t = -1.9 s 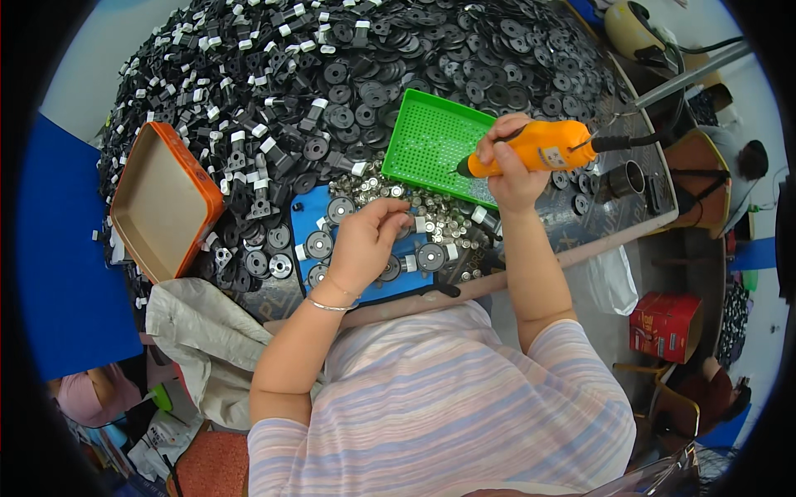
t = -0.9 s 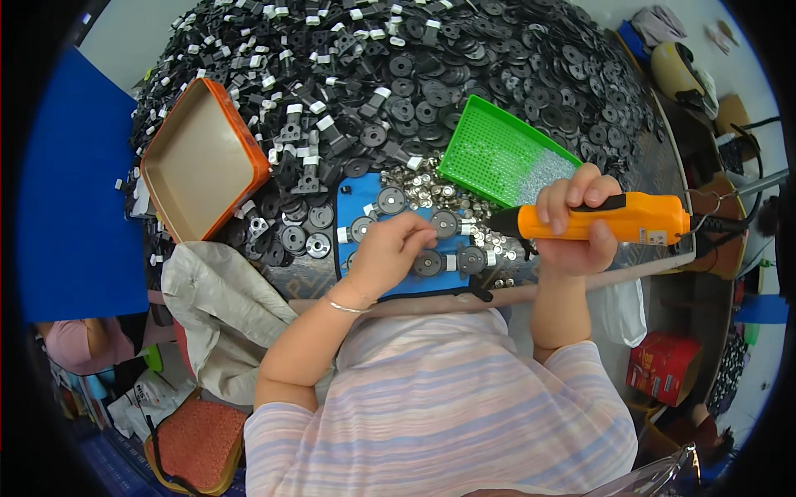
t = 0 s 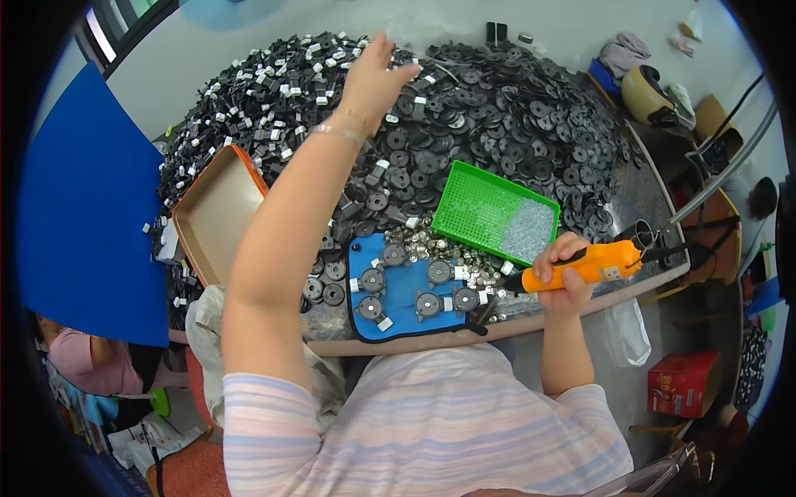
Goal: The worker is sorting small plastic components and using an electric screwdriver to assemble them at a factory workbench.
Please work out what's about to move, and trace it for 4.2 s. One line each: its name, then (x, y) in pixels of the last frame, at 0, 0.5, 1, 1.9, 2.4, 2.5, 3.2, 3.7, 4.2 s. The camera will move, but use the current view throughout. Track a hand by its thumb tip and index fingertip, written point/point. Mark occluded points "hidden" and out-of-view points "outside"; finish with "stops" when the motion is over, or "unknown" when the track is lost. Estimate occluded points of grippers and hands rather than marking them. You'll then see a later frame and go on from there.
orange electric screwdriver: (582, 267) (577, 244) (550, 213) (550, 243) (498, 275) (497, 280) (556, 215) stops
left hand: (417, 68)/(385, 37) (407, 302)/(406, 274) (428, 321)/(427, 289) stops
right hand: (566, 274)/(564, 255) (550, 241)/(559, 225) (522, 206)/(529, 196) (535, 255)/(527, 236) (449, 300)/(452, 280) (446, 302)/(450, 283) (525, 211)/(534, 200) (520, 206)/(529, 195) (529, 205)/(537, 194)

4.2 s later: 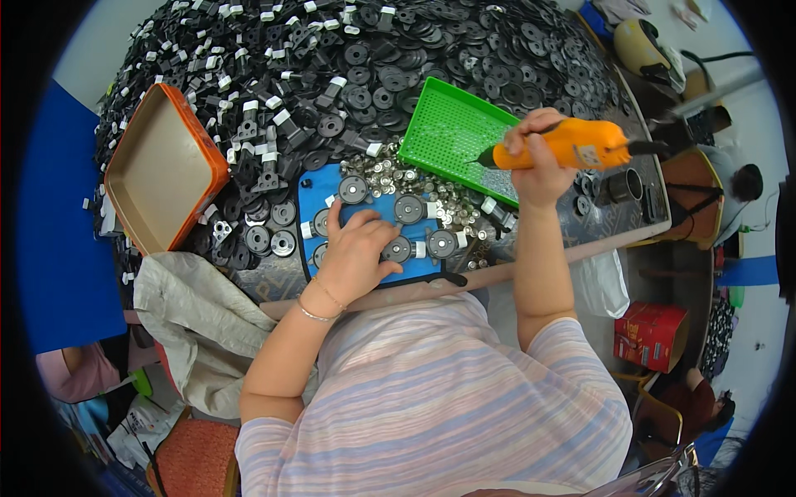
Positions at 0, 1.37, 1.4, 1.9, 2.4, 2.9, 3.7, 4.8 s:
orange electric screwdriver: (562, 147) (461, 249) (459, 251) (574, 174) (550, 131) (546, 125) (482, 175) (533, 117)
black disc assembly with white tab: (353, 190) (353, 190) (353, 190) (353, 190) (361, 194) (383, 217) stops
left hand: (395, 269)/(397, 233) (399, 261)/(399, 236) (400, 262)/(400, 236) (400, 260)/(385, 203) (367, 212)/(356, 168) (376, 238)/(389, 190) (380, 235)/(382, 202) (384, 235)/(385, 202)
right hand: (525, 136)/(536, 124) (397, 281)/(398, 264) (396, 285)/(397, 270) (566, 194)/(551, 164) (511, 122)/(523, 112) (504, 116)/(517, 105) (416, 203)/(420, 175) (493, 115)/(503, 95)

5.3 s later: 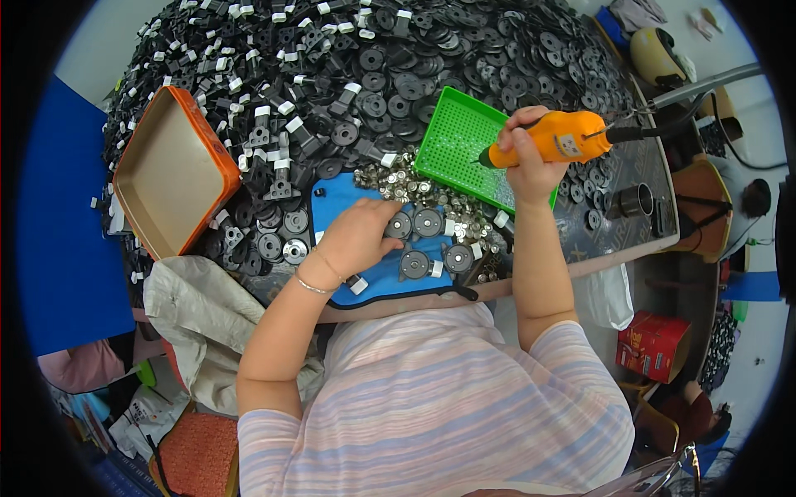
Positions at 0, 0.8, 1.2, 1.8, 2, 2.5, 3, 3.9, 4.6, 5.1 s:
orange electric screwdriver: (552, 140) (501, 197) (445, 199) (568, 149) (562, 147) (558, 144) (577, 182) (499, 222) (496, 221) (492, 219)
right hand: (509, 130)/(526, 118) (432, 220)/(437, 188) (380, 225)/(388, 205) (525, 140)/(541, 127) (519, 137)/(534, 125) (515, 136)/(527, 125) (556, 184)/(552, 160) (434, 246)/(439, 216) (435, 243)/(440, 212) (431, 244)/(435, 216)

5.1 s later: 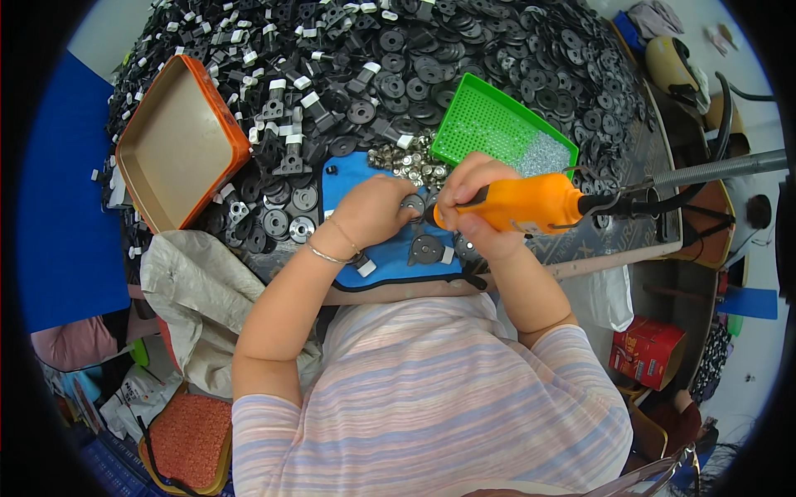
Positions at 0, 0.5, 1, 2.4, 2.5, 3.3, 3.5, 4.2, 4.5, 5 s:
orange electric screwdriver: (514, 205) (531, 206) (522, 200) (604, 162) (590, 150) (583, 148) (607, 177) (419, 219) (398, 221) (583, 164)
left hand: (415, 218)/(413, 195) (411, 215)/(412, 195) (409, 225)/(416, 194) (409, 225)/(417, 196) (411, 225)/(420, 195) (382, 228)/(393, 180) (350, 262)/(338, 213) (365, 262)/(347, 236) stops
right hand: (450, 226)/(456, 198) (466, 225)/(470, 193) (454, 217)/(462, 188) (563, 159)/(569, 133) (550, 137)/(564, 126) (547, 137)/(562, 128) (589, 174)/(585, 146) (350, 255)/(349, 228) (332, 256)/(333, 237) (558, 168)/(557, 133)

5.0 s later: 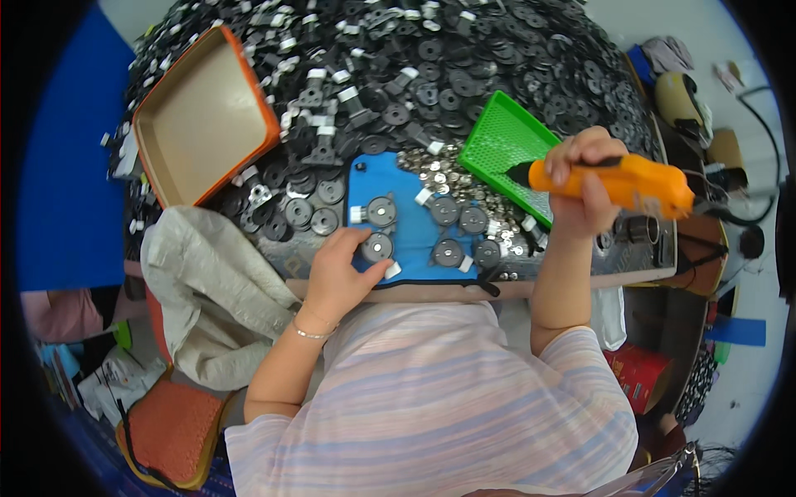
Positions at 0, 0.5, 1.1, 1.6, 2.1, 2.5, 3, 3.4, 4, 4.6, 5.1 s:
orange electric screwdriver: (609, 183) (601, 167) (601, 164) (610, 210) (502, 236) (481, 242) (600, 162) (594, 156) (607, 160) (510, 261) (529, 252)
black disc assembly with white tab: (377, 247) (402, 254) (406, 252) (406, 253) (403, 254) (400, 256) (407, 253) stops
left hand: (386, 264)/(370, 235) (406, 273)/(395, 240) (409, 272)/(398, 239) stops
right hand: (589, 184)/(589, 154) (571, 151)/(584, 144) (574, 147)/(586, 142) (609, 212)/(603, 183) (432, 263)/(438, 238) (408, 269)/(415, 248) (573, 143)/(584, 137) (566, 138)/(576, 130) (578, 139)/(590, 134) (441, 293)/(446, 264) (474, 304)/(463, 266)

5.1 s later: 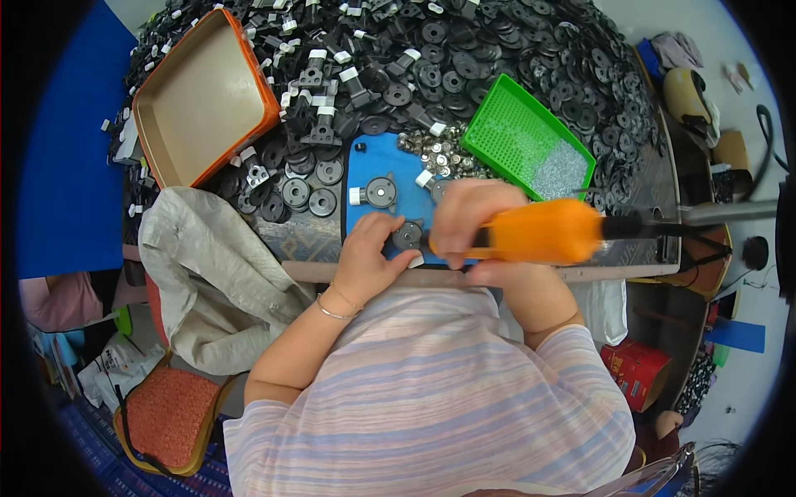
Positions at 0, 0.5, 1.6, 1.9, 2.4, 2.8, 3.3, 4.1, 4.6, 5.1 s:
orange electric screwdriver: (532, 234) (625, 156) (609, 142) (609, 144) (615, 149) (620, 154) (597, 193) (581, 206) (522, 156) (471, 149)
black disc assembly with white tab: (381, 193) (381, 193) (401, 195) (401, 195) (400, 195) (399, 194) hidden hidden (402, 197) (400, 199)
left hand: (413, 257)/(402, 223) (358, 215)/(350, 170) (384, 221)/(383, 182) (393, 219)/(388, 181) (399, 218)/(392, 181) (404, 211)/(396, 176) (443, 205)/(442, 196) (431, 209)/(424, 202) (410, 212)/(402, 180) (411, 214)/(403, 182)
right hand: (473, 287)/(462, 246) (611, 141)/(613, 128) (585, 124)/(594, 118) (584, 125)/(593, 119) unknown

